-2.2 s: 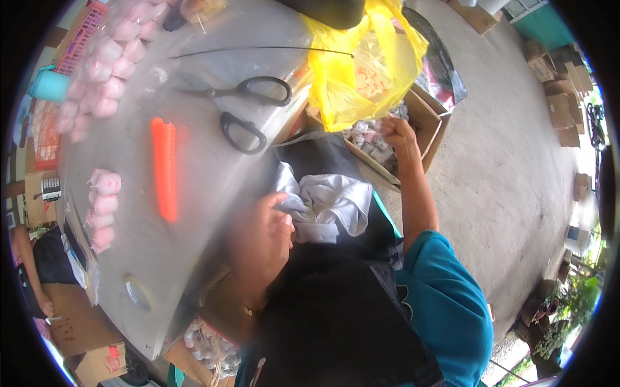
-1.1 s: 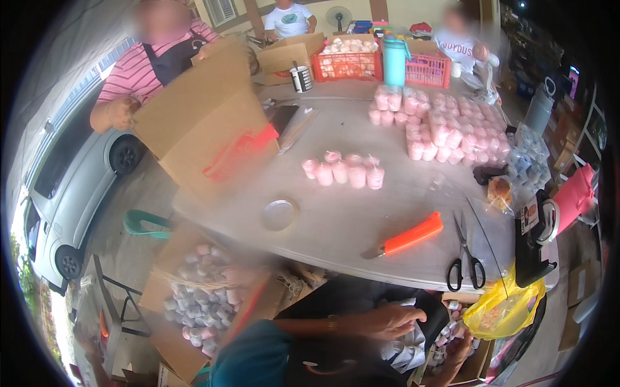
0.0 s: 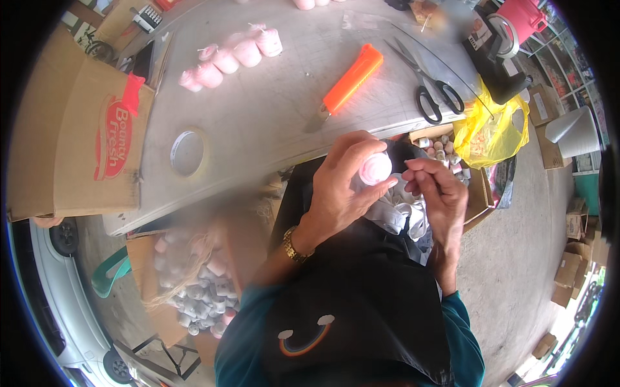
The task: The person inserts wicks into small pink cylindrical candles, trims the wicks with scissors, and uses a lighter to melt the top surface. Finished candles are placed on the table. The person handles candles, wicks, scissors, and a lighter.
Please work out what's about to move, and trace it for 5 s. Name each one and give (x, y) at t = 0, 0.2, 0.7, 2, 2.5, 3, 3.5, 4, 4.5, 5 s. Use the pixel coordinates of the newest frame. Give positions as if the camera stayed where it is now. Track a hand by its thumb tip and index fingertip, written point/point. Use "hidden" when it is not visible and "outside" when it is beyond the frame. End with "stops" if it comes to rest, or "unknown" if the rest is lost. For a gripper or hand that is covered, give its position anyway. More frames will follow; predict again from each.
small pink candle: (375, 168) (376, 170) (358, 170) (373, 181) (372, 181) (369, 181) (373, 182) (382, 188) (379, 185) (374, 199)
white wick string: hidden (417, 168) (416, 170) (403, 187) (394, 181) (392, 176) (403, 183) (392, 178) (381, 172) hidden
left hand: (392, 179)/(383, 144) (388, 183)/(380, 145) (347, 194)/(361, 125) (373, 198)/(386, 158) (381, 199)/(386, 158) (380, 195)/(377, 162) (385, 205)/(377, 164) (390, 210)/(388, 170) (396, 197)/(396, 167) (383, 183)/(389, 144)
right hand: (416, 175)/(409, 166) (426, 180)/(421, 168) (421, 178)/(418, 163) (401, 184)/(409, 177) (394, 182)/(402, 176) (403, 187)/(404, 177) (408, 188)/(411, 174) (401, 199)/(404, 177) (393, 199)/(397, 185) (380, 174)/(380, 170)

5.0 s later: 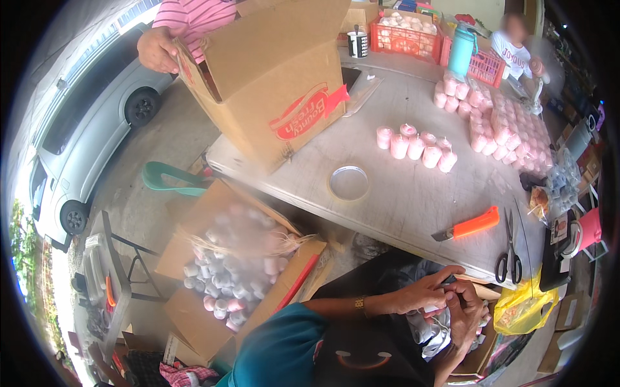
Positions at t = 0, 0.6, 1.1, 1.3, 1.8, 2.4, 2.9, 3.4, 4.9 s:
small pink candle: (432, 306) (438, 296) (442, 288) (443, 282) (440, 287) (439, 280) (438, 287) hidden hidden
white wick string: hidden hidden (458, 289) (462, 281) (454, 292) (442, 305) (460, 286) hidden (456, 295)
left hand: (447, 299)/(465, 278) (452, 292)/(455, 290) (454, 292)/(455, 289) (456, 284)/(458, 282) (455, 280)/(460, 277) (447, 280)/(452, 273) (451, 288)/(457, 283) (453, 296)/(468, 291) (452, 286)/(454, 286)
right hand: (448, 293)/(449, 290) (455, 293)/(458, 300) (457, 296)/(470, 289) (460, 287)/(471, 281) (464, 286)/(469, 281) (463, 292)/(468, 288) (459, 291)/(468, 285) (462, 296)/(473, 292) (457, 300)/(466, 297)

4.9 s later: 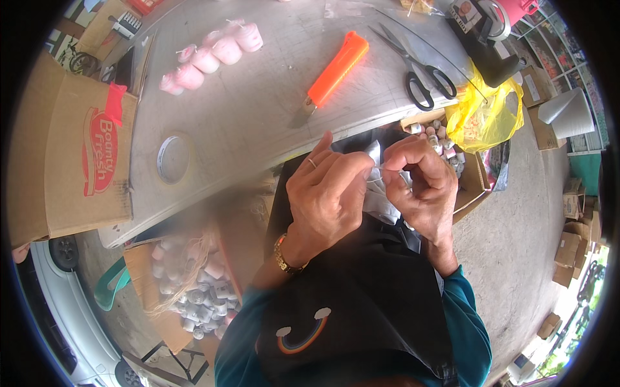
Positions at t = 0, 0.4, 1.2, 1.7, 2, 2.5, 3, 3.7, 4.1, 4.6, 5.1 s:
small pink candle: hidden hidden (350, 160) (352, 175) (362, 178) (366, 180) (332, 160) (336, 186) (368, 161) stops
white wick string: (379, 169) (387, 162) (348, 152) (392, 143) (402, 149) (401, 160) (394, 105) (382, 208) (401, 136) (390, 134) (379, 133)
black-handled scissors: (418, 70) (418, 70) (418, 70) (418, 70) (418, 70) (418, 70) (418, 70) (435, 86) (430, 58) (473, 143) (487, 173)
left hand: (362, 164)/(365, 162) (362, 163)/(363, 162) (386, 173)/(359, 143) (397, 178)/(363, 157) (391, 174)/(371, 163) (390, 173)/(377, 167) (363, 169)/(339, 136) (359, 204)/(358, 165) (391, 174)/(380, 149) (386, 161)/(373, 145) (380, 157)/(370, 143)
right hand: (388, 172)/(393, 164) (397, 170)/(408, 150) (371, 196)/(368, 188) (431, 157)/(425, 167) (423, 147)/(412, 174) (416, 158)/(412, 177) (441, 84)/(441, 80) (395, 63)/(399, 54) (421, 57)/(430, 59) (455, 123)/(448, 114) (459, 155)/(456, 153)

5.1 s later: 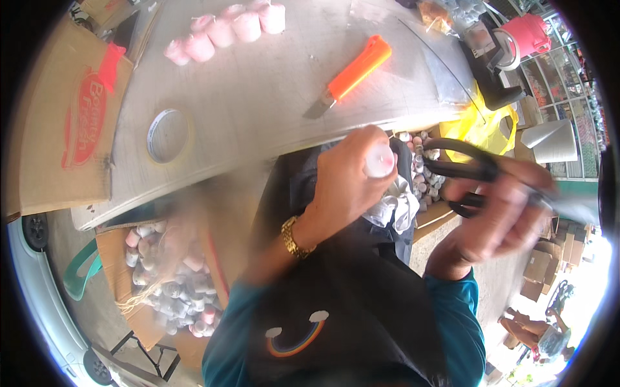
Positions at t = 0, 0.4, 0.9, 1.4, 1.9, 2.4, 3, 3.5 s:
small pink candle: (379, 161) (378, 166) (376, 164) (363, 167) (346, 160) (346, 146) stops
white wick string: (391, 136) (389, 137) (387, 138) (384, 139) (383, 140) (385, 141) (385, 143) (377, 145)
black-handled scissors: (509, 186) (464, 169) (462, 159) (426, 73) stops
orange utility knife: (356, 72) (356, 72) (356, 72) (356, 72) (345, 74) (408, 186) (399, 183) (398, 183)
left hand: (387, 160)/(382, 146) (390, 163)/(384, 150) (385, 165)/(380, 149) (386, 172)/(373, 156) (368, 165)/(357, 143) (366, 141)/(350, 121) (363, 141)/(350, 126) (362, 137)/(347, 120)
right hand: (479, 168)/(476, 166) (467, 162)/(466, 152) (451, 154)/(449, 146) (448, 63)/(447, 57) (365, 85)/(349, 55) (384, 198)/(404, 158) (379, 197)/(402, 157) (378, 196)/(399, 157)

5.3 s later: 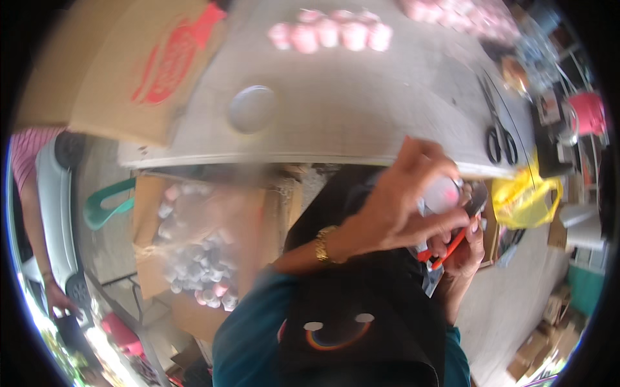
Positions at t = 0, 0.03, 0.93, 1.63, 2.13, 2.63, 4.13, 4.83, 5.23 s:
small pink candle: (440, 194) (444, 201) (433, 201) (429, 200) (426, 200) (426, 196) (409, 169) (412, 177) (396, 164)
white wick string: hidden hidden hidden hidden hidden hidden (466, 148) (470, 153) (447, 139)
black-handled scissors: (496, 126) (496, 126) (496, 126) (498, 117) (497, 133) (494, 144) (446, 204) (442, 205) (482, 224)
orange utility knife: (451, 244) (447, 246) (430, 95) (426, 84) stops
left hand: (449, 203)/(446, 165) (453, 214)/(451, 174) (430, 191)/(437, 197) (449, 208)/(449, 213) (447, 180)/(450, 186) (444, 179)/(456, 180) (418, 138)/(448, 132) (423, 148)/(453, 142) (414, 146)/(431, 113)
right hand: (479, 223)/(451, 199) (476, 218)/(447, 196) (422, 100)/(426, 79) (494, 130)/(499, 122) (502, 156)/(504, 134) (500, 169)/(503, 143) (440, 258)/(440, 211) (432, 246)/(440, 214) (470, 221)/(483, 187)

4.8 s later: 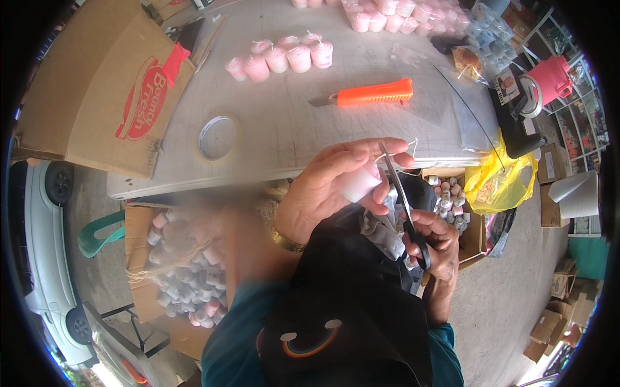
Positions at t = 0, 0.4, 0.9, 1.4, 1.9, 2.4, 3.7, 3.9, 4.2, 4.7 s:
small pink candle: (359, 182) (341, 173) (341, 171) (357, 160) (226, 13) hidden hidden hidden hidden hidden
white wick string: (414, 150) (386, 140) (382, 146) (396, 184) hidden hidden hidden hidden hidden hidden
black-handled scissors: (403, 205) (448, 216) (429, 96) stops
left hand: (362, 154)/(399, 143) (352, 153)/(371, 120) (362, 178)/(380, 139) (376, 161)/(390, 135) (236, 19)/(233, 10) (259, 38)/(258, 47) (476, 46)/(470, 33) (496, 189)/(507, 172) (440, 227)/(448, 226) (439, 227)/(438, 228)
right hand: (401, 247)/(405, 214) (436, 216)/(444, 181) (444, 117)/(442, 96) (393, 155)/(384, 154) (490, 186)/(484, 176) (461, 218)/(459, 216) (428, 243)/(425, 243) (429, 231)/(429, 234) (430, 219)/(434, 221) (445, 209)/(447, 210)

